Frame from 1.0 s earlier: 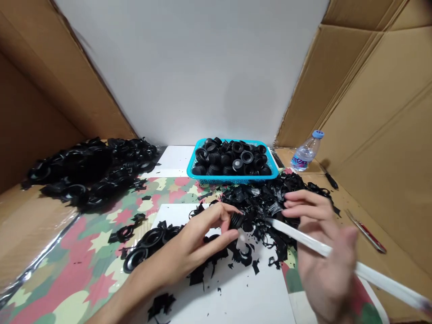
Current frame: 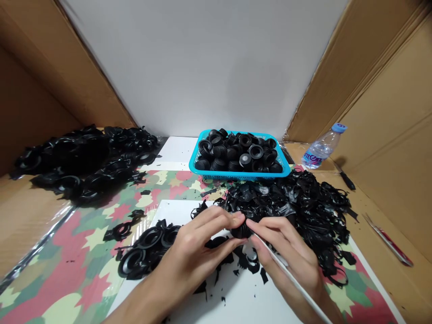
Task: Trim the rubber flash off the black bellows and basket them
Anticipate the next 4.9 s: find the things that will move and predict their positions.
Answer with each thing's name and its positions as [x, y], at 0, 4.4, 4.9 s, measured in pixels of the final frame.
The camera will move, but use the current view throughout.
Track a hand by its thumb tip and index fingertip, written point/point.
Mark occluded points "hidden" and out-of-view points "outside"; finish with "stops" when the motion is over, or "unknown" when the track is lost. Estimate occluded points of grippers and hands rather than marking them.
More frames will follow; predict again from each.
white-handled trimming knife: [290, 277] [273, 308] [288, 320]
black ribbed rubber bellows: [242, 229] [217, 248] [216, 259]
black rubber sheet of untrimmed bellows: [169, 241] [182, 268] [178, 262]
left hand: [237, 237]/[247, 222] [219, 250]/[220, 248] [220, 273]/[217, 254]

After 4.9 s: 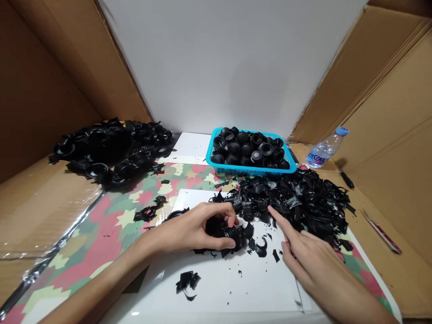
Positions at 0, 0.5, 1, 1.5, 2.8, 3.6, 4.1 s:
white-handled trimming knife: [295, 283] [293, 236] [278, 256] [277, 272] [284, 272] [285, 271] [290, 271]
black ribbed rubber bellows: [234, 235] [231, 238] [232, 236] [233, 236] [235, 220] [237, 221] [236, 216]
left hand: [238, 245]/[234, 231] [238, 251]/[237, 234] [232, 252]/[238, 217] [236, 253]/[240, 225] [239, 220]/[236, 220] [241, 228]/[242, 219] [240, 220]/[240, 215]
right hand: [289, 239]/[270, 208] [306, 234]/[287, 225] [268, 250]/[241, 227] [248, 240]/[247, 244] [253, 238]/[250, 237] [255, 236]/[253, 239] [256, 233]/[255, 237]

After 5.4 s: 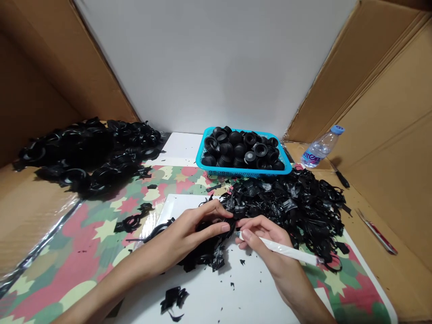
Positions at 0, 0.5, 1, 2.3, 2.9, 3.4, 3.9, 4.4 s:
white-handled trimming knife: [280, 249] [277, 263] [257, 261] [282, 272] [281, 276] [313, 282] [276, 268] [265, 250]
black ribbed rubber bellows: [227, 226] [231, 225] [227, 228] [226, 229] [225, 230] [223, 237] [229, 227] [232, 227]
black rubber sheet of untrimmed bellows: [196, 252] [200, 250] [200, 241] [196, 251] [191, 252] [191, 250] [195, 245] [194, 246]
left hand: [230, 223]/[231, 224] [234, 230]/[220, 230] [222, 234]/[212, 229] [232, 234]/[237, 224] [234, 248]/[235, 226] [232, 247]/[231, 229] [225, 233]/[227, 220] [223, 238]/[231, 224]
right hand: [241, 229]/[241, 233] [241, 229]/[238, 229] [241, 226]/[238, 222] [256, 225]/[245, 233] [253, 230]/[244, 237] [270, 230]/[264, 232] [244, 241]/[239, 238] [248, 227]/[239, 220]

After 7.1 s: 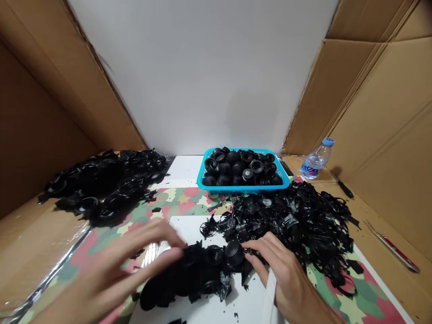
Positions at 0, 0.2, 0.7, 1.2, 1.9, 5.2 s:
white-handled trimming knife: [269, 297] [275, 288] [279, 283] [272, 282] [289, 259] [244, 162]
black ribbed rubber bellows: [234, 253] [241, 247] [239, 249] [237, 250] [238, 254] [208, 164]
black rubber sheet of untrimmed bellows: [189, 274] [201, 281] [204, 277] [206, 279] [206, 271] hidden
right hand: [251, 253]/[242, 250] [255, 248]/[246, 251] [257, 244]/[251, 250] [247, 250]/[244, 255] [282, 224]/[280, 227] [213, 150]/[199, 158]

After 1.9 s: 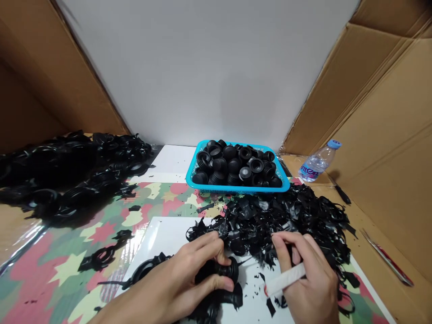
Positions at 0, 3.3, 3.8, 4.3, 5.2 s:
white-handled trimming knife: [288, 277] [249, 163] [267, 149] [217, 175] [286, 311]
black ribbed rubber bellows: [229, 269] [199, 163] [240, 150] hidden hidden
black rubber sheet of untrimmed bellows: [189, 288] hidden hidden hidden [198, 284]
right hand: [281, 235]/[278, 238] [208, 144]/[188, 152] [232, 144]/[232, 145] [212, 166]/[211, 159] [252, 276]/[244, 283]

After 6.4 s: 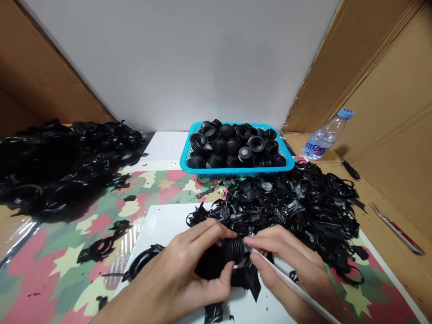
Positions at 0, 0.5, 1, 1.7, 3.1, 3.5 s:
white-handled trimming knife: [293, 285] [283, 289] [285, 287] [289, 286] [294, 274] [290, 293]
left hand: [219, 257]/[235, 240] [225, 261]/[240, 250] [226, 258]/[241, 244] [227, 262]/[242, 250] [228, 265]/[240, 251] [227, 261]/[236, 256]
right hand: [260, 251]/[246, 242] [253, 261]/[237, 251] [255, 258]/[236, 248] [259, 248]/[243, 241] [265, 236]/[253, 229] [256, 263]/[246, 236]

